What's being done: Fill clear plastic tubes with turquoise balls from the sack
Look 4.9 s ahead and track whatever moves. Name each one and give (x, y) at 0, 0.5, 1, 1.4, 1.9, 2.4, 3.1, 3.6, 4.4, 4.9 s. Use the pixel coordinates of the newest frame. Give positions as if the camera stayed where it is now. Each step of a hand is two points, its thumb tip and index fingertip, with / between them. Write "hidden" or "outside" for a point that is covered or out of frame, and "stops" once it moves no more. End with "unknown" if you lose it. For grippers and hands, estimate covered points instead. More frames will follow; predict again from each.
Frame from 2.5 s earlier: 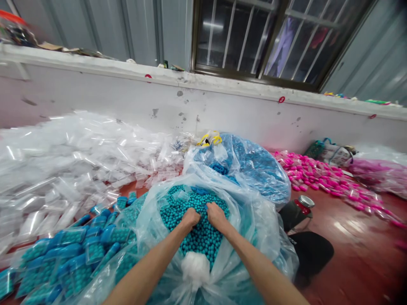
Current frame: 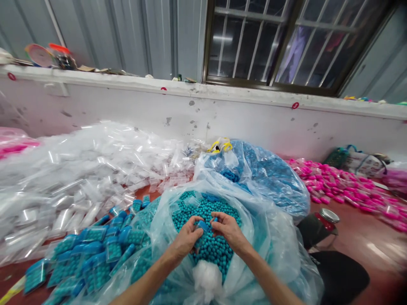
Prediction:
clear plastic tube: (198, 238) (197, 235) (180, 241) (179, 242) (187, 241) (189, 246) (104, 255) stops
blue tube cap: (203, 225) (197, 223) (180, 228) (178, 229) (185, 228) (188, 232) (115, 241) stops
left hand: (206, 227)/(204, 221) (203, 224)/(203, 215) (188, 226)/(188, 224) (184, 231)/(185, 223) (190, 233)/(189, 220) (192, 236)/(193, 227) (170, 219)/(174, 210) (202, 193)/(202, 190) (194, 221)/(200, 207) (188, 195)/(191, 189)
right hand: (211, 223)/(208, 213) (193, 253)/(196, 213) (177, 257)/(181, 217) (171, 260)/(179, 216) (182, 259)/(187, 220) (185, 258)/(186, 225) (209, 210)/(203, 209) (209, 197)/(208, 191) (206, 209)/(203, 208) (201, 193)/(198, 189)

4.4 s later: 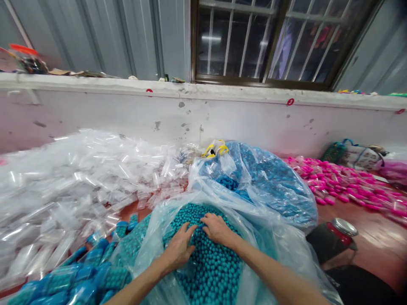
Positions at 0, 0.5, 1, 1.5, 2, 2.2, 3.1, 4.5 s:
clear plastic tube: hidden hidden hidden (185, 234) (193, 229) (199, 230) (199, 258) (195, 266)
left hand: (189, 246)/(196, 225) (182, 211)/(185, 202) unknown
right hand: (203, 227)/(200, 225) (197, 207)/(193, 201) (197, 219)/(189, 214) (190, 238)/(189, 238) (202, 229)/(202, 236) (210, 232)/(211, 236) (204, 268)/(201, 257) unknown

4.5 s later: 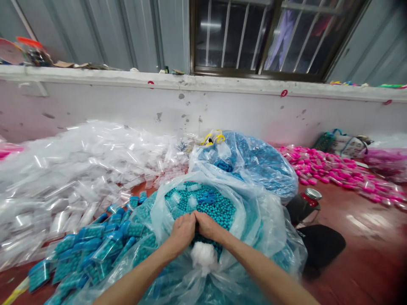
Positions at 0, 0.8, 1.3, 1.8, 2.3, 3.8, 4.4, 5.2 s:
clear plastic tube: (195, 224) (194, 225) (193, 226) (194, 223) (201, 221) (199, 232) stops
blue tube cap: hidden hidden (211, 201) (213, 211) (210, 211) (202, 221) stops
left hand: (190, 223)/(194, 221) (193, 230)/(195, 229) (202, 222)/(200, 220) (198, 217)/(198, 220) (208, 215)/(204, 217) (199, 225)/(198, 225) (200, 226)/(201, 223) (199, 224)/(198, 219)

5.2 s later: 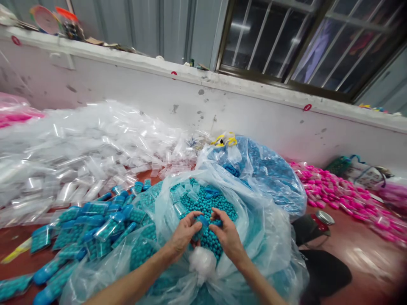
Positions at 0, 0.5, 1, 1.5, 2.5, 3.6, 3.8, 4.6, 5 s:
clear plastic tube: hidden hidden hidden (182, 209) (192, 203) (198, 234) (198, 229) (205, 225) (209, 223)
left hand: (204, 223)/(202, 217) (203, 221)/(202, 210) (204, 223)/(203, 222) (127, 212)/(130, 202) (197, 212)/(200, 209) (192, 237)/(207, 227) (200, 230)/(202, 228) unknown
right hand: (210, 226)/(209, 214) (195, 244)/(199, 212) (190, 245)/(197, 217) (207, 216)/(202, 210) (216, 211)/(212, 209) (216, 237)/(212, 233) (217, 231)/(218, 229) (225, 226)/(218, 223) (227, 219)/(222, 211)

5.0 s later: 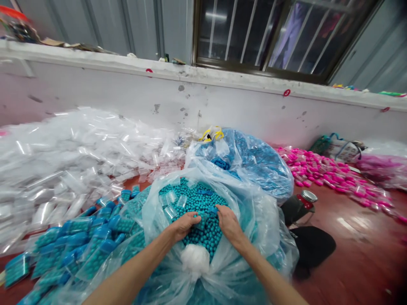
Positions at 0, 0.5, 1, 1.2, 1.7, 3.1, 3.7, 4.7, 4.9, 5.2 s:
clear plastic tube: (201, 220) (201, 220) (199, 221) (199, 222) (196, 225) (196, 231) (194, 233) (166, 232) hidden hidden
blue tube cap: (214, 209) (206, 210) (204, 210) (203, 212) (199, 215) (196, 218) (194, 222) (170, 222) hidden hidden
left hand: (205, 218)/(201, 222) (206, 216)/(202, 219) (205, 215)/(204, 207) (204, 215)/(202, 207) (202, 217)/(201, 210) (198, 227)/(197, 209) (197, 229)/(197, 212) (169, 226)/(172, 217) (118, 221)/(125, 206) (170, 206)/(182, 199)
right hand: (218, 213)/(214, 206) (212, 212)/(207, 209) (210, 212)/(206, 212) (208, 214)/(205, 214) (206, 214)/(208, 208) (187, 249)/(195, 212) (194, 231)/(193, 218) (179, 250)/(181, 218) (200, 215)/(196, 212) (205, 194)/(200, 193)

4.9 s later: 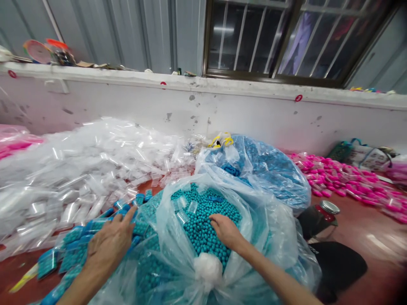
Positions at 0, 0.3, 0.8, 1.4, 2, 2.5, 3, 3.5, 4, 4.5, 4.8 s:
clear plastic tube: (193, 208) (195, 208) (199, 210) (207, 227) (212, 224) (217, 225) (210, 222) (211, 230) (208, 236) (207, 235) (204, 236)
blue tube cap: hidden hidden hidden hidden (218, 219) (223, 220) (225, 211) (216, 221) (211, 225) (211, 224) (204, 224)
left hand: (135, 223)/(141, 209) (182, 211)/(194, 205) (196, 212)/(203, 212) (209, 234)/(212, 228) (215, 228)/(213, 218) (220, 229)/(217, 225) (217, 217)/(213, 215) (215, 221)/(214, 221) (216, 225)/(214, 218) (214, 227)/(212, 219) (209, 228)/(210, 218)
right hand: (212, 221)/(207, 218) (216, 201)/(211, 199) (229, 217)/(227, 218) (221, 228)/(216, 228) (223, 222)/(216, 213) (226, 221)/(222, 220) (228, 217)/(223, 208) (223, 224)/(216, 218) (219, 227)/(213, 233) (220, 223)/(217, 213) (204, 244)/(203, 216)

